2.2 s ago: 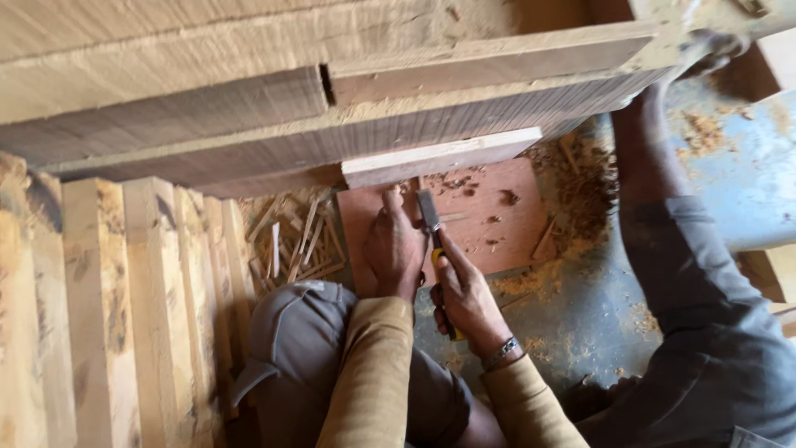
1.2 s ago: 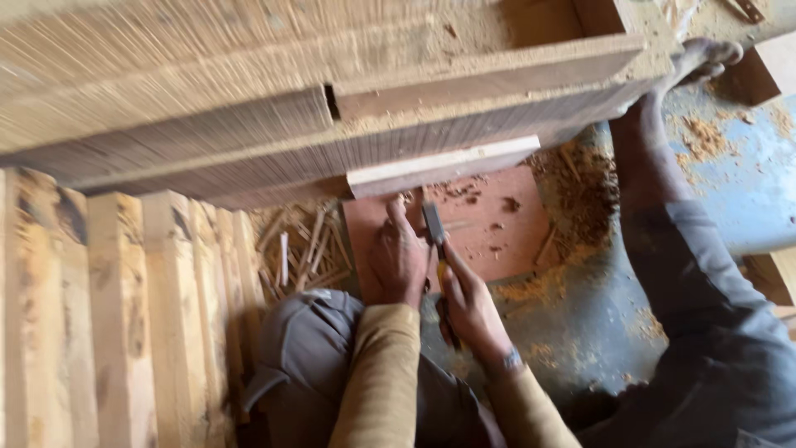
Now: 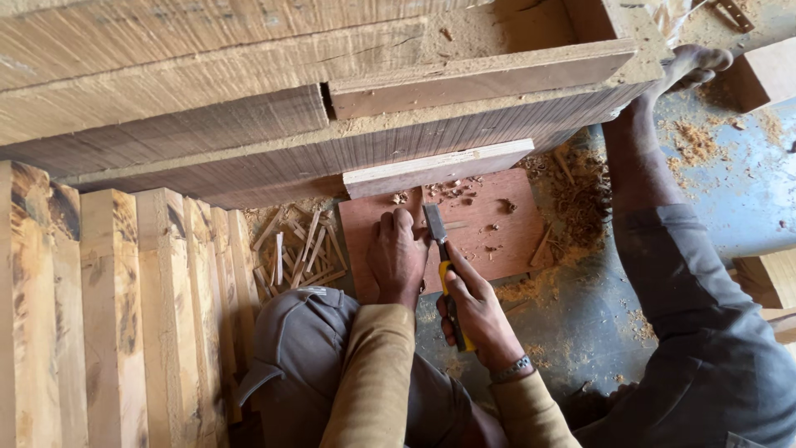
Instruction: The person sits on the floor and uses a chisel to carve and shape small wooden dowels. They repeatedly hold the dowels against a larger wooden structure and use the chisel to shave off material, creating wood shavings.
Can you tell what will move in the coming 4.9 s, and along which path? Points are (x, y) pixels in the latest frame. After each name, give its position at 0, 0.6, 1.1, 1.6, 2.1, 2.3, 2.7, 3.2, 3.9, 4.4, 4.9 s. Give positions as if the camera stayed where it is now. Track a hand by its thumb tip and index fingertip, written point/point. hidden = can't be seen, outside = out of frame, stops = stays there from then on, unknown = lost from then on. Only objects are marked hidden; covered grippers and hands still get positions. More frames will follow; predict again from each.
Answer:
chisel with yellow and black handle: (448, 273) (442, 275) (442, 259) (439, 270) (442, 276) (440, 271) (443, 276) (441, 251) (487, 327) (480, 323) (480, 320)
small wooden dowel: (422, 204) (422, 207) (420, 207) (419, 214) (424, 208) (423, 207) (424, 208) (418, 204) (419, 201) (433, 224) (423, 244)
left hand: (432, 232)/(408, 224) (429, 229)/(397, 205) (421, 225)/(397, 199) (424, 231)/(395, 206) (428, 227)/(395, 202) (429, 231)/(397, 204) (430, 230)/(397, 201) (436, 243)/(395, 209) (415, 208)/(411, 198) (434, 226)/(435, 211) (414, 236)/(420, 228)
right hand: (448, 274)/(447, 244) (441, 275)/(445, 245) (446, 265)/(444, 238) (440, 266)/(439, 238) (441, 275)/(441, 245) (440, 272)/(442, 243) (445, 278)/(440, 249) (443, 250)/(438, 223) (484, 341)/(492, 301) (474, 346)/(487, 293) (473, 346)/(486, 292)

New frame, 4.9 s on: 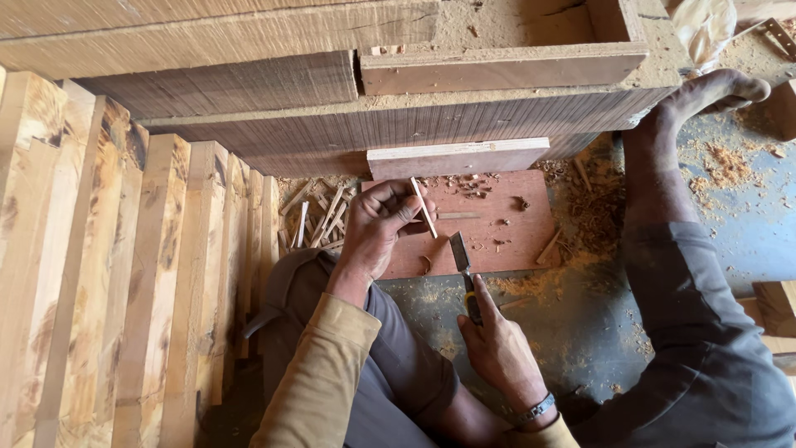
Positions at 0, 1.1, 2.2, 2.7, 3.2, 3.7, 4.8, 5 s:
chisel with yellow and black handle: (473, 299) (465, 295) (460, 296) (466, 287) (466, 282) hidden (521, 275) (516, 277)
small wooden dowel: (424, 208) (412, 196) (410, 195) (405, 191) hidden hidden hidden hidden
small wooden dowel: (458, 215) (458, 215) (458, 215) (458, 215) (458, 215) hidden (451, 195) (456, 199)
left hand: (417, 200)/(424, 193) (407, 185)/(402, 162) (412, 185)/(411, 163) (410, 197)/(412, 183) (372, 199)/(377, 172) (522, 215)/(533, 202) (443, 215)/(441, 204) (454, 225)/(441, 200)
right hand: (462, 321)/(483, 273) (454, 320)/(474, 267) (453, 333)/(472, 269) (456, 331)/(480, 271) (458, 327)/(478, 266) (642, 73)/(626, 92) (517, 296)/(529, 266) (509, 298)/(529, 271)

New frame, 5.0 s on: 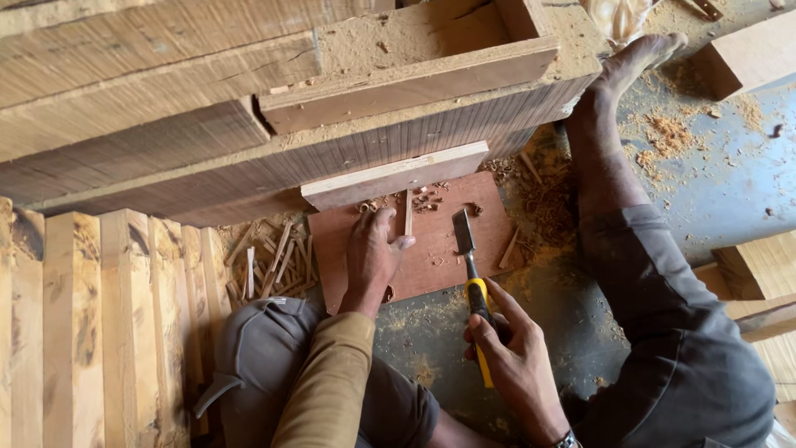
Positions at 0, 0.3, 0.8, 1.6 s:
chisel with yellow and black handle: (476, 290) (468, 292) (449, 296) (458, 292)
left hand: (412, 239)/(394, 216) (411, 239)/(394, 216) (418, 238)/(392, 218) (399, 224)/(391, 225)
right hand: (471, 316)/(490, 280) (459, 320)/(480, 282) (450, 319)/(451, 290) (457, 311)/(461, 283)

